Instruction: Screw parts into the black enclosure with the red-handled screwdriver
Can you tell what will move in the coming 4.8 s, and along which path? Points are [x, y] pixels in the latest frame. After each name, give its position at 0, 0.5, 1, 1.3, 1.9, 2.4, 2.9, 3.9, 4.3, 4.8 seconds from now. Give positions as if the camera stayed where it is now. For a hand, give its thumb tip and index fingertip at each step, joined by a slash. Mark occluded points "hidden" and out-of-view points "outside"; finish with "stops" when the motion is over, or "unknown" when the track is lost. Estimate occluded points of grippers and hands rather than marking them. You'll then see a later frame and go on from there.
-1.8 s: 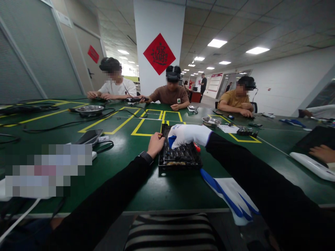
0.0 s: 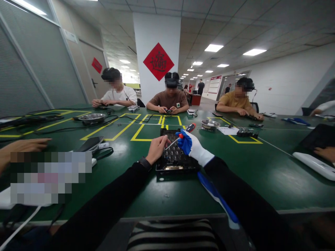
left hand: [167, 137]/[170, 144] [178, 151]/[169, 156] [174, 151]/[172, 154] [175, 153]/[170, 155] [174, 156]/[169, 156] [175, 157]/[168, 157] [175, 158]/[169, 156] stops
right hand: [183, 130]/[182, 132] [180, 132]/[173, 133] [180, 133]/[174, 133] [179, 134]/[172, 134] [178, 135]/[172, 137] [177, 135]/[173, 137] [175, 139]/[175, 137] [178, 134]/[173, 136] stops

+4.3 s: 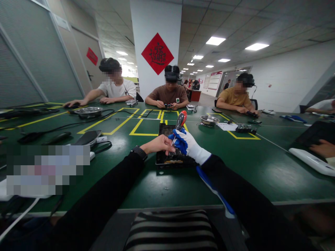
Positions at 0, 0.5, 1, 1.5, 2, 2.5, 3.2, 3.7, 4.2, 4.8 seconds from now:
red-handled screwdriver: [177, 130] [178, 131] [176, 130] [177, 132] [175, 132] [176, 132] [176, 132] [198, 129] [192, 131] [189, 131]
left hand: [175, 152]/[171, 152] [175, 151]/[170, 152] [175, 150]/[171, 152] [175, 149]/[171, 151] [175, 151]/[170, 153] [174, 148]/[171, 151] [175, 146]/[171, 152] [162, 138]/[160, 131] [159, 132]/[159, 131] [162, 137]/[163, 135]
right hand: [176, 131]/[176, 132] [176, 130]/[175, 130] [177, 129]/[174, 128] [178, 128]/[173, 130] [176, 129]/[172, 131] [179, 127]/[172, 129] [179, 128]/[174, 129] [194, 127]/[196, 127] [189, 132]/[191, 131] [190, 128]/[191, 129]

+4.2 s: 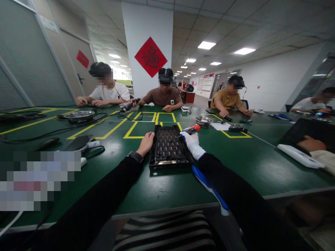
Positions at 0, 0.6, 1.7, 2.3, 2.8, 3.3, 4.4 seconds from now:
red-handled screwdriver: [186, 131] [183, 132] [186, 139] [188, 144] hidden hidden hidden
left hand: [154, 133]/[153, 133] [156, 138]/[158, 136] [163, 141]/[163, 140] [163, 141]/[163, 139] [164, 142]/[163, 141] [165, 141]/[164, 141] [167, 143]/[166, 143]
right hand: [183, 133]/[185, 132] [184, 128]/[184, 129] [187, 137]/[183, 133] [188, 131]/[185, 132] [177, 133]/[175, 129] [167, 144]/[164, 138] [171, 142]/[168, 140]

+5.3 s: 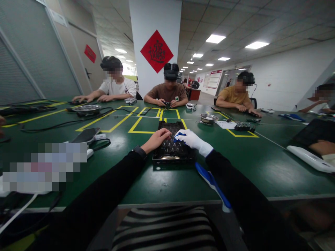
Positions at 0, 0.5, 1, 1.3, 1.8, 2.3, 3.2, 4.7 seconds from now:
right hand: [176, 138]/[175, 140] [179, 151]/[176, 150] [177, 150]/[174, 150] [178, 151]/[174, 151] [179, 146]/[177, 145] [177, 152]/[175, 154] [177, 152]/[175, 153] [178, 136]/[175, 139]

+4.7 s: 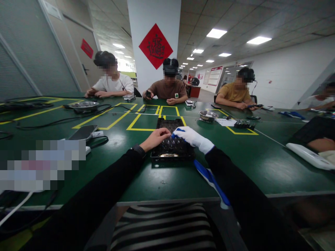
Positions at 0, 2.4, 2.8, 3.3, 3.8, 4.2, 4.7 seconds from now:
red-handled screwdriver: hidden [182, 125] [181, 127] [180, 127] [182, 122] [184, 118] [183, 122]
left hand: [170, 135]/[170, 137] [161, 133]/[160, 125] [161, 133]/[160, 126] [161, 133]/[160, 126] [160, 133]/[160, 126] [159, 130]/[158, 124] [157, 126]/[156, 122]
right hand: [177, 133]/[174, 136] [181, 122]/[180, 120] stops

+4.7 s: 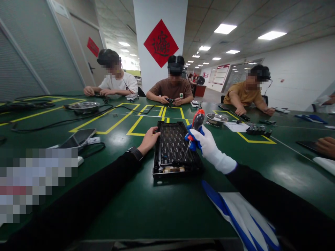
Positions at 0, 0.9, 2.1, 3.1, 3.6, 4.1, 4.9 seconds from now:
red-handled screwdriver: [192, 135] [197, 134] [201, 142] [199, 151] hidden hidden hidden
left hand: [159, 133]/[159, 128] [161, 133]/[161, 128] [175, 155]/[175, 152] [173, 152]/[173, 150] [173, 150]/[173, 150] [174, 152]/[174, 151] [173, 148]/[173, 149]
right hand: [192, 129]/[190, 127] [200, 125]/[197, 124] [207, 133]/[205, 135] [198, 139]/[195, 133] [177, 147]/[176, 146] [178, 152]/[177, 149] [183, 164]/[180, 164]

